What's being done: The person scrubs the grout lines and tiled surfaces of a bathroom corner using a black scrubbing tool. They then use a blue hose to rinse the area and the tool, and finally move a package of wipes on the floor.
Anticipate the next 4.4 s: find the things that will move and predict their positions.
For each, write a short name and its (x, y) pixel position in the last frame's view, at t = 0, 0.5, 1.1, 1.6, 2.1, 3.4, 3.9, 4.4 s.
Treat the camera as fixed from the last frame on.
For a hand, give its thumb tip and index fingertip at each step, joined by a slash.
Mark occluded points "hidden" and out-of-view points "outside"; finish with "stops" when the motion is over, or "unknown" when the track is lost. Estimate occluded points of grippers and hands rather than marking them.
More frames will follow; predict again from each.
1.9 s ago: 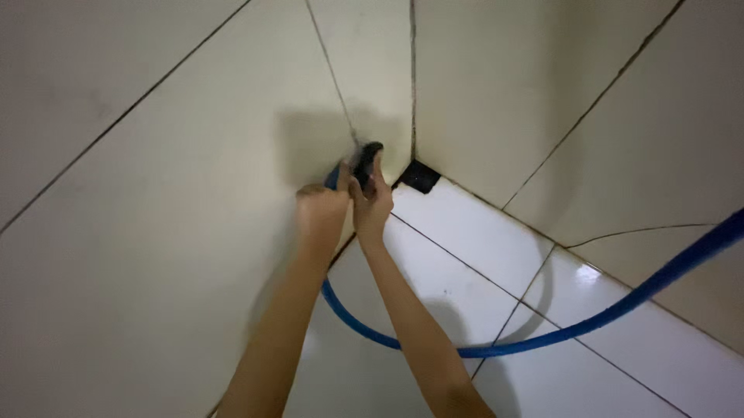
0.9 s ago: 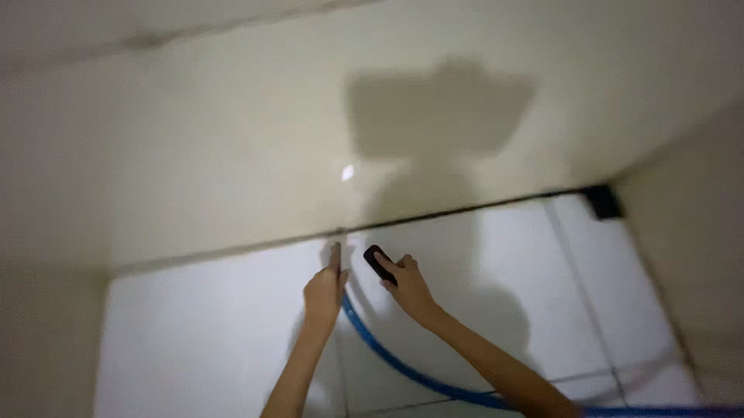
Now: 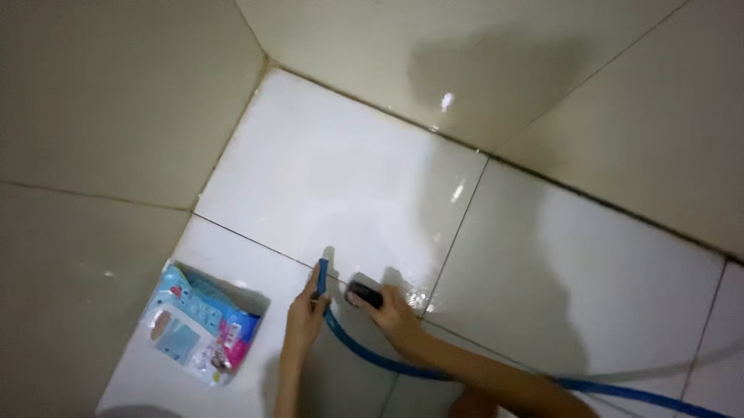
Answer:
black scrub brush: (365, 295) (350, 271) (396, 257) (453, 218) (408, 289) (398, 139) (470, 153) (329, 86)
blue hose: (389, 365) (446, 375) (466, 367) (437, 361) (420, 346) (415, 337) (408, 305) (380, 279)
left hand: (328, 296)/(316, 263) (328, 284)/(319, 257) (349, 266)/(343, 239) (357, 264)/(352, 236) (363, 256)/(357, 230) (371, 260)/(360, 232) (365, 218)/(355, 193) (361, 217)/(357, 188)
right hand: (360, 313)/(357, 300) (346, 286)/(339, 264) (388, 275)/(390, 251) (440, 232)/(450, 209) (403, 301)/(396, 280) (392, 153)/(392, 134) (454, 155)/(464, 141) (328, 93)/(324, 78)

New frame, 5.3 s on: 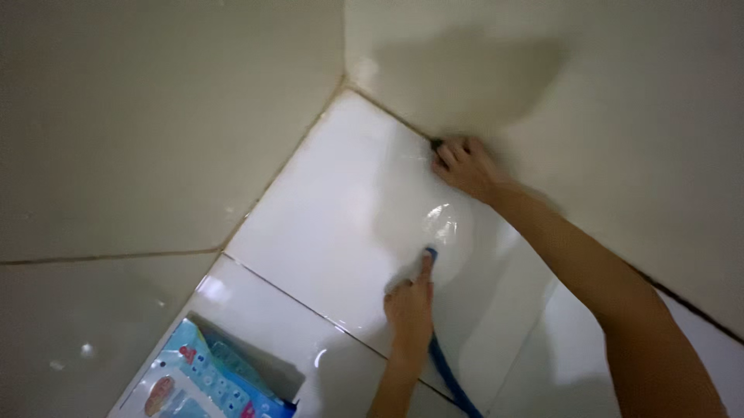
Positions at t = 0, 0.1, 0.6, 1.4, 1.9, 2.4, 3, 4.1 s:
black scrub brush: (441, 147) (475, 170) (591, 239) (507, 247) (353, 342) (280, 360) (222, 354) (203, 413)
blue hose: (442, 366) (446, 371) (478, 403) (475, 414) outside outside outside outside
left hand: (429, 282)/(423, 253) (427, 283)/(421, 254) (424, 282)/(418, 252) (410, 296)/(402, 268) (353, 368)/(339, 336) (331, 396)/(308, 365) (316, 403)/(284, 380) (221, 328)/(178, 309)
right hand: (456, 170)/(440, 157) (488, 191)/(468, 177) (563, 243)/(558, 221) (461, 244)/(464, 226) (347, 330)/(335, 313) (300, 342)/(283, 328) (264, 322)/(248, 309) (250, 310)/(250, 277)

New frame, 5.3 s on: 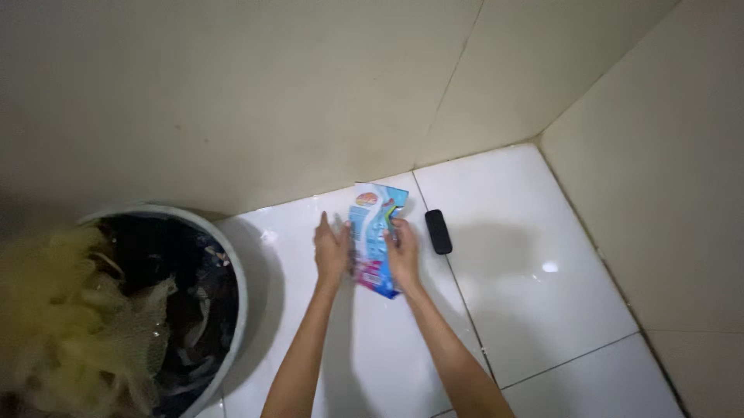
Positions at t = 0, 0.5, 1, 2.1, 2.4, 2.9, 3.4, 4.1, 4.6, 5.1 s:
blue and pink plastic package: (375, 238) (518, 241) (569, 238) (590, 286) (584, 290) (575, 291) (571, 297) (578, 288) (573, 284) (584, 305)
left hand: (350, 222)/(324, 210) (491, 245)/(510, 246) (547, 251)/(559, 256) (542, 248)/(553, 252) (541, 249)/(546, 253) (541, 258)/(540, 257) (536, 254)/(537, 257) (542, 257)/(545, 256) (545, 262)/(544, 264) (555, 279)/(555, 279)
right hand: (385, 234)/(388, 227) (535, 220)/(529, 199) (588, 200)/(585, 187) (556, 247)/(568, 232) (555, 252)/(556, 245) (549, 251)/(550, 254) (549, 255)/(552, 258) (551, 244)/(548, 247) (560, 250)/(570, 258) (574, 271)/(590, 280)

